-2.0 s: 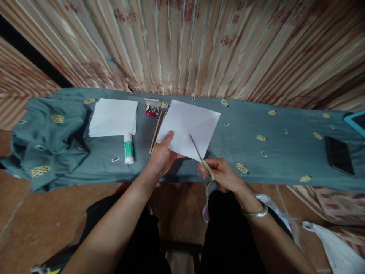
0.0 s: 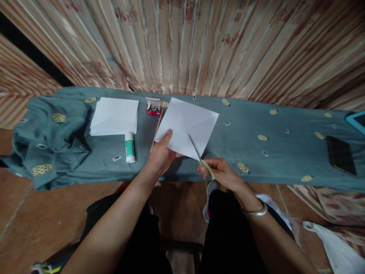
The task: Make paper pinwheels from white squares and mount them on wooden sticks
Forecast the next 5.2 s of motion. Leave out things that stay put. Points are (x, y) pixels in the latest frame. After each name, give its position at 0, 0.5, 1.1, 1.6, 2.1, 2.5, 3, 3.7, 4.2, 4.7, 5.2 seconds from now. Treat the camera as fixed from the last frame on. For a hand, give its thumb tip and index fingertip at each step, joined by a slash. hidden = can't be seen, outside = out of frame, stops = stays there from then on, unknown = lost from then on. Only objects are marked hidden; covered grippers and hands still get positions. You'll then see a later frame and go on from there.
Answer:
white paper square with diagonal cuts: (186, 127) (188, 129) (179, 123) (194, 145) (197, 160) (198, 127) (167, 119) (158, 116) stops
green-handled scissors: (201, 159) (201, 159) (200, 159) (241, 129) (223, 133) (234, 124) (207, 130) (190, 156) stops
left hand: (172, 131)/(176, 127) (173, 131)/(177, 128) (163, 126)/(167, 121) (179, 142)/(181, 136) (180, 143)/(182, 142) (178, 135)/(186, 133) (157, 126)/(163, 122) (146, 121)/(154, 118) stops
right hand: (198, 168)/(204, 178) (198, 167)/(203, 177) (202, 172)/(205, 181) (237, 137)/(225, 142) (213, 146)/(215, 144) (217, 127)/(217, 131) (207, 133)/(198, 144) (197, 169)/(186, 175) (197, 169)/(186, 175) (197, 170)/(188, 176) (195, 173)/(189, 177)

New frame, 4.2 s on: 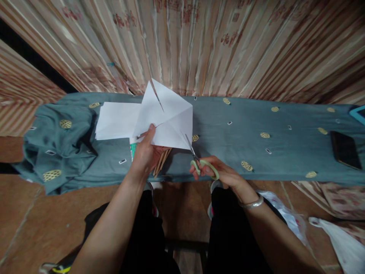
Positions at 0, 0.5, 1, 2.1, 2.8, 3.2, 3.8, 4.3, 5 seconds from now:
white paper square with diagonal cuts: (166, 119) (166, 119) (165, 120) (164, 120) (173, 124) (173, 124) (175, 126) stops
left hand: (153, 125)/(161, 124) (154, 125)/(162, 123) (153, 125)/(160, 122) (152, 125)/(159, 122) (160, 127)/(168, 127) (159, 127)/(166, 126) (163, 130)/(169, 128) stops
right hand: (203, 170)/(192, 175) (203, 170)/(194, 176) (202, 173)/(195, 177) (196, 172)/(199, 179) (198, 168)/(199, 179) stops

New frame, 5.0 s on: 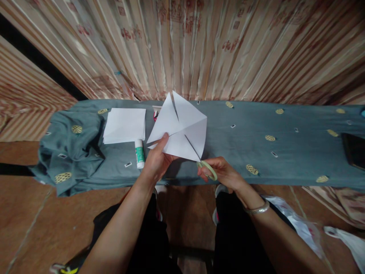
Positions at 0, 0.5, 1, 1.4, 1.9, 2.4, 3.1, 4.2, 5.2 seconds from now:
white paper square with diagonal cuts: (180, 129) (180, 130) (181, 130) (181, 133) (161, 123) (205, 155) (206, 133) (181, 128) (181, 129)
green-handled scissors: (200, 159) (200, 159) (200, 160) (198, 160) (208, 168) (242, 133) (242, 128) (209, 162) (206, 160)
left hand: (169, 133)/(175, 132) (169, 134)/(176, 133) (170, 134)/(175, 132) (167, 133)/(173, 132) (150, 128)/(153, 122) (194, 150)/(192, 148) (203, 144)/(203, 135) (181, 135)/(177, 123) (181, 136)/(176, 121)
right hand: (200, 169)/(204, 180) (200, 170)/(203, 179) (201, 169)/(204, 179) (201, 173)/(202, 182) (221, 181)/(210, 186) (228, 148)/(227, 146) (225, 134)/(227, 136) (211, 172)/(210, 183) (208, 172)/(208, 183)

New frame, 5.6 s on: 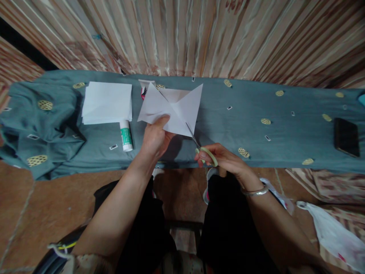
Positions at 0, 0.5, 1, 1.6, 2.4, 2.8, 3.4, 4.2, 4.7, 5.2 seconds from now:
white paper square with diagonal cuts: (172, 108) (173, 109) (173, 109) (172, 108) (171, 107) (171, 107) (173, 109) (175, 111) (178, 114) (177, 113)
left hand: (171, 115)/(165, 98) (172, 118)/(169, 110) (173, 118)/(170, 109) (170, 117)/(166, 106) (169, 117)/(167, 105) (169, 117)/(164, 103) (172, 120)/(168, 107) (174, 121)/(168, 107) (178, 124)/(175, 113) (178, 123)/(175, 114)

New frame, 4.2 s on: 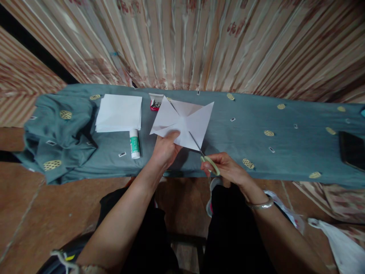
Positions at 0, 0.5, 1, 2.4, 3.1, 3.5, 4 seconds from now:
left hand: (182, 132)/(176, 119) (185, 134)/(183, 124) (185, 134)/(183, 125) (186, 136)/(185, 131) stops

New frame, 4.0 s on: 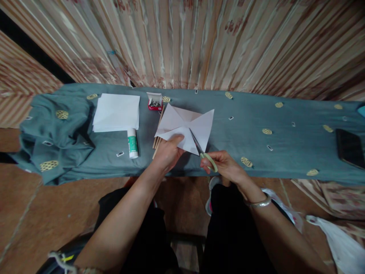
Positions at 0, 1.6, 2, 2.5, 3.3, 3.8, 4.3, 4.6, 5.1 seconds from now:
white paper square with diagonal cuts: (185, 127) (196, 135) stops
green-handled scissors: (201, 151) (252, 135) (247, 131) (251, 136) stops
green and white glue stick: (132, 144) (132, 144) (132, 144) (132, 144) (132, 144) (130, 142) (158, 144) (163, 150) (152, 147)
white glue stick cap: (131, 132) (131, 132) (131, 132) (131, 132) (131, 132) (131, 133) (165, 138) (170, 144) (170, 129)
left hand: (185, 135)/(185, 132) (227, 171)/(230, 180) unknown
right hand: (200, 161)/(207, 171) (250, 141)/(257, 139) (243, 131)/(244, 130) (213, 128)/(211, 127) (211, 123)/(206, 123) (210, 126)/(206, 126) (177, 142)/(175, 134) (168, 147)/(166, 140) (170, 134)/(170, 127)

